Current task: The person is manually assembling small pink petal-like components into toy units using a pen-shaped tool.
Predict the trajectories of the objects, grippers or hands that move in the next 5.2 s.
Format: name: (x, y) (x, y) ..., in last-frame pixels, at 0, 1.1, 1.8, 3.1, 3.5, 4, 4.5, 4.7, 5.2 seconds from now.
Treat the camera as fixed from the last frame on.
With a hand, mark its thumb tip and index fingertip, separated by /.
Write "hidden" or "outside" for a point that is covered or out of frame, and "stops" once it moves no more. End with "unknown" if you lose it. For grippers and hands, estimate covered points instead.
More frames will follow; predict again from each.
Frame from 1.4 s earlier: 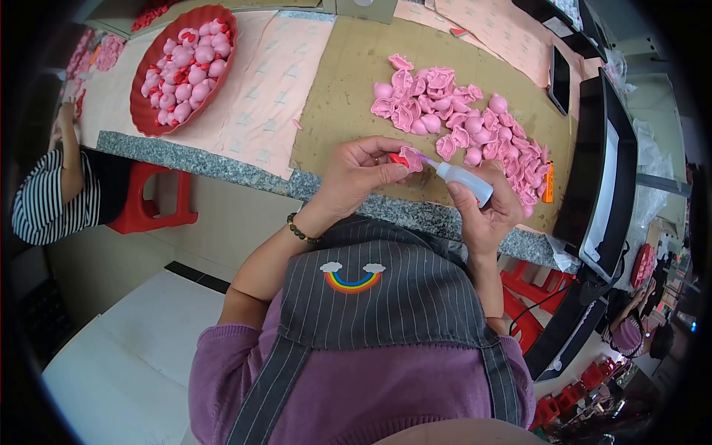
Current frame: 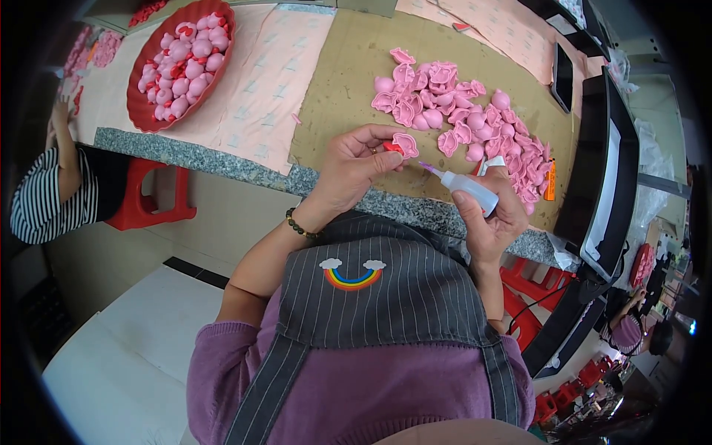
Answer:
small glue bottle with purple nozzle: (469, 191) (471, 190) hidden (458, 193) (457, 194) (533, 192) (532, 139) (531, 146) (504, 185)
pink toy half-shell with red feet: (403, 146) (403, 146) (403, 147) (404, 153) (400, 156) (391, 153) stops
left hand: (393, 156)/(402, 131) (392, 157)/(401, 132) (391, 157)/(400, 133) (397, 167)/(404, 135) (395, 172)/(400, 138) (384, 163)/(392, 139) stops

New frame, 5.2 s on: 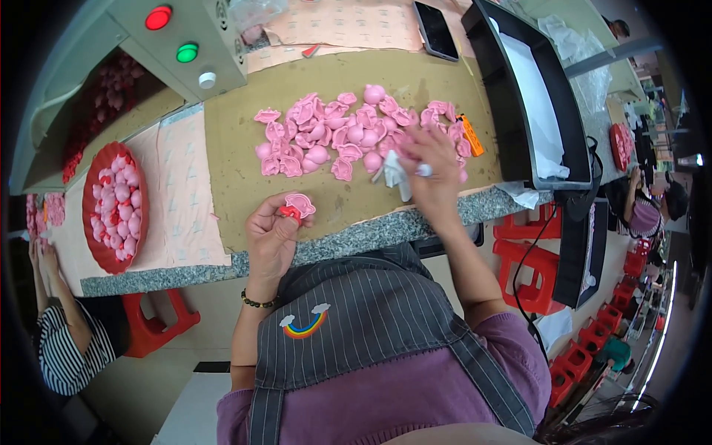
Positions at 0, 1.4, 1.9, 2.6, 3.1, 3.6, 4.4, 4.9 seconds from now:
small glue bottle with purple nozzle: (424, 170) (393, 196) (383, 203) (391, 212) (382, 223) (384, 224) (381, 227) (369, 223)
pink toy half-shell with red feet: (297, 206) (334, 196) (327, 202) (331, 204) (336, 209) (339, 211) (337, 213) (331, 217)
rounded pink toy half-shell: hidden (355, 186) (351, 194) (352, 201) (344, 208) (347, 208) (340, 208) (335, 212)
left hand: (290, 221)/(294, 193) (326, 211)/(326, 181) (316, 215)/(322, 187) (323, 217)/(327, 192) (332, 223)/(333, 194) (336, 224)/(336, 194) (339, 225)/(335, 196) (329, 228)/(326, 199)
right hand: (407, 156)/(406, 139) (356, 197)/(352, 177) (355, 206)/(347, 189) (359, 211)/(358, 186) (352, 215)/(347, 200) (353, 215)/(350, 202) (349, 221)/(341, 207) (331, 228)/(331, 200)

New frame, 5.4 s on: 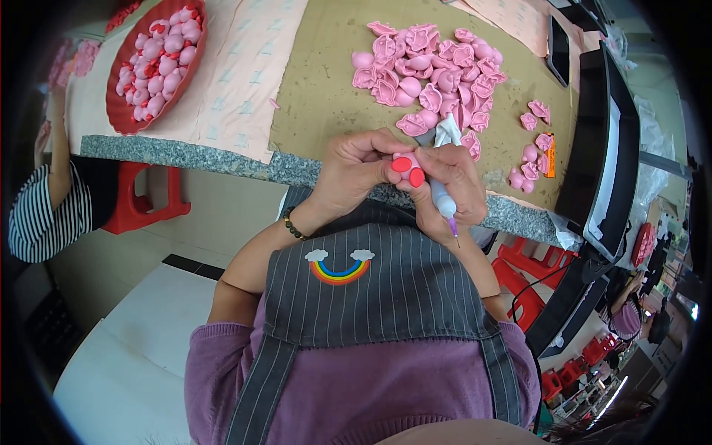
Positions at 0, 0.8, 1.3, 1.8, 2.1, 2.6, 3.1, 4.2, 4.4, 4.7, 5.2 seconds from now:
small glue bottle with purple nozzle: (443, 199) (439, 187) (435, 189) (438, 170) (449, 176) (449, 181) (433, 180) (410, 164) (379, 160) (400, 136) (444, 165)
pink toy half-shell with red feet: (406, 168) (399, 158) (397, 163) (402, 154) (410, 162) (409, 163) (403, 167) hidden hidden hidden hidden
rounded pink toy half-shell: (413, 166) (410, 160) (407, 166) (406, 150) (404, 164) (403, 164) (398, 168) hidden hidden hidden hidden
pink plastic half-shell: (412, 125) (412, 125) (412, 125) (412, 125) (412, 125) (412, 125) (412, 125) (402, 124) (369, 119) (357, 124) hidden
left hand: (396, 172)/(406, 149) (383, 160)/(401, 131) (378, 170)/(394, 145) (396, 160)/(396, 127) (405, 179)/(408, 143) (406, 178)/(410, 152) (388, 173)/(406, 154) (144, 71)/(138, 52) (139, 65)/(130, 48) (138, 63)/(122, 51) (393, 137)/(402, 80)
right hand: (400, 177)/(417, 151) (387, 177)/(411, 138) (387, 177)/(409, 144) (396, 175)/(407, 134) (403, 175)/(410, 140) (404, 172)/(411, 147) (388, 175)/(395, 159) (416, 151)/(409, 121) (384, 145)/(374, 117) (391, 116)/(389, 97) (419, 144)/(419, 138)

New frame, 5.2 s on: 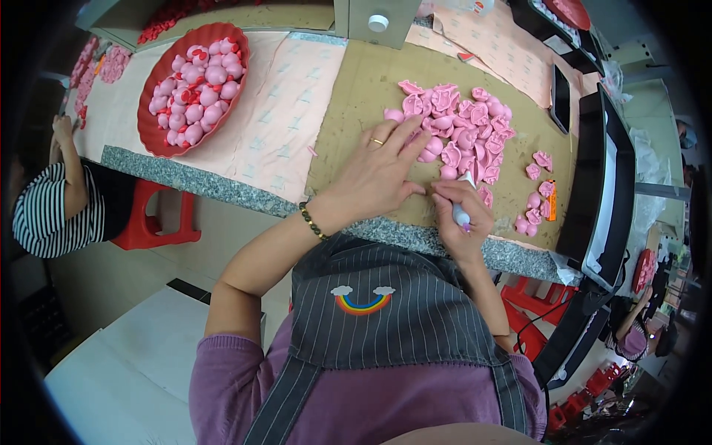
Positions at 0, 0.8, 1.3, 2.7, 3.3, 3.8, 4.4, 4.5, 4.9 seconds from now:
small glue bottle with purple nozzle: (459, 215) (458, 220) (454, 220) (454, 221) (465, 219) (486, 222) (477, 220) (481, 222) (485, 220)
bunch of pink plastic half-shells: (413, 136) (375, 130) (309, 131) stops
pink plastic half-shell: hidden hidden hidden hidden hidden (475, 175) (464, 184) stops
left hand: (415, 189)/(427, 137) (390, 170)/(390, 137) (390, 133)/(398, 117) (384, 131)/(398, 116) (412, 93)/(424, 84) (364, 131)/(369, 112) (438, 167)/(458, 153) (446, 171)/(466, 159) (451, 171)/(467, 162)
right hand: (438, 196)/(439, 190) (438, 201)/(439, 197) (434, 202)/(437, 200) (434, 200)/(436, 198) (446, 195)/(450, 192) (471, 198)/(474, 194) (470, 193)/(475, 189) (470, 196)/(475, 191) (475, 197)/(481, 190)

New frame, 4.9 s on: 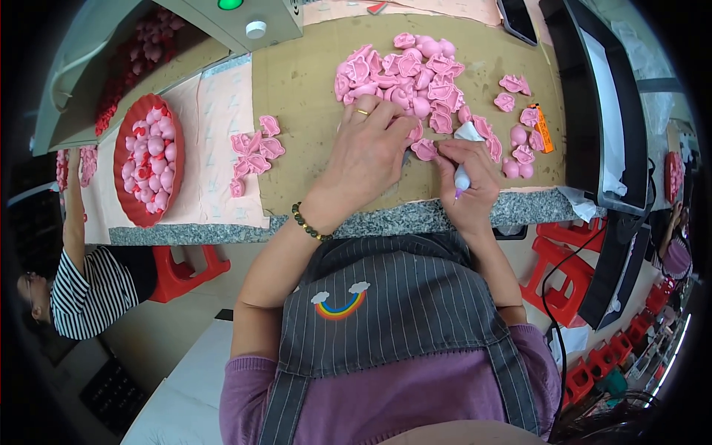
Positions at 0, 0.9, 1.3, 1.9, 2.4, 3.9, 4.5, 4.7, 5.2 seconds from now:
small glue bottle with purple nozzle: (462, 178) (445, 183) (438, 158) (412, 181) (414, 211) (507, 177) (508, 159) (491, 134) (458, 162)
pink plastic half-shell: (424, 149) (402, 180) (383, 175) (358, 179) (336, 182) hidden hidden hidden hidden
pink plastic half-shell: hidden hidden hidden hidden hidden hidden (485, 114) (480, 118) (389, 181)
left hand: (403, 137)/(415, 122) (387, 194)/(402, 170) (391, 195)/(400, 175) (382, 185)/(398, 147) (335, 162)/(335, 141) (288, 147)/(280, 120) (345, 165)/(358, 150) (268, 145)/(279, 124) (374, 167)/(404, 158)
right hand: (443, 156)/(445, 147) (424, 164)/(422, 158) (438, 148)/(435, 122) (384, 179)/(388, 164) (390, 197)/(385, 186) (501, 159)/(507, 151) (487, 140)/(487, 130) (488, 118)/(490, 110) (425, 147)/(424, 138)

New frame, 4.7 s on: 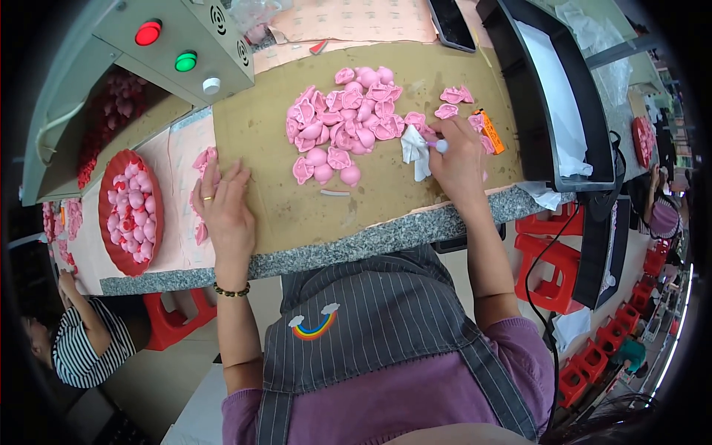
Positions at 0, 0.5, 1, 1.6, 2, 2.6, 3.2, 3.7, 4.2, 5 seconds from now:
small glue bottle with purple nozzle: (441, 146) (408, 179) (455, 120) (433, 170) (513, 132) (465, 129) (467, 109) (407, 242) (512, 161) (444, 225)
pink plastic half-shell: (428, 132) (345, 207) hidden hidden hidden hidden hidden hidden hidden hidden
pink plastic half-shell: hidden hidden hidden hidden (449, 107) (448, 116) (441, 130) stops
pink plastic half-shell: hidden hidden hidden hidden (452, 92) (452, 92) (454, 95) (352, 234) hidden hidden
pink plastic half-shell: hidden hidden hidden hidden hidden hidden hidden (492, 141) (486, 143) (400, 234)
left hand: (237, 187)/(244, 167) (330, 196)/(357, 184) (315, 188)/(328, 177) (296, 177)/(295, 161) (236, 177)/(241, 152) (262, 178)/(255, 149) (312, 205)/(289, 171) (335, 212)/(359, 202) (241, 188)/(239, 167) (394, 212)/(421, 207)
right hand: (436, 132)/(437, 124) (376, 170)/(373, 162) (446, 116)/(441, 109) (407, 162)/(407, 153) (493, 119)/(494, 115) (459, 121)/(457, 111) (468, 103)/(465, 90) (386, 224)/(381, 207) (502, 148)/(504, 143) (424, 210)/(423, 200)

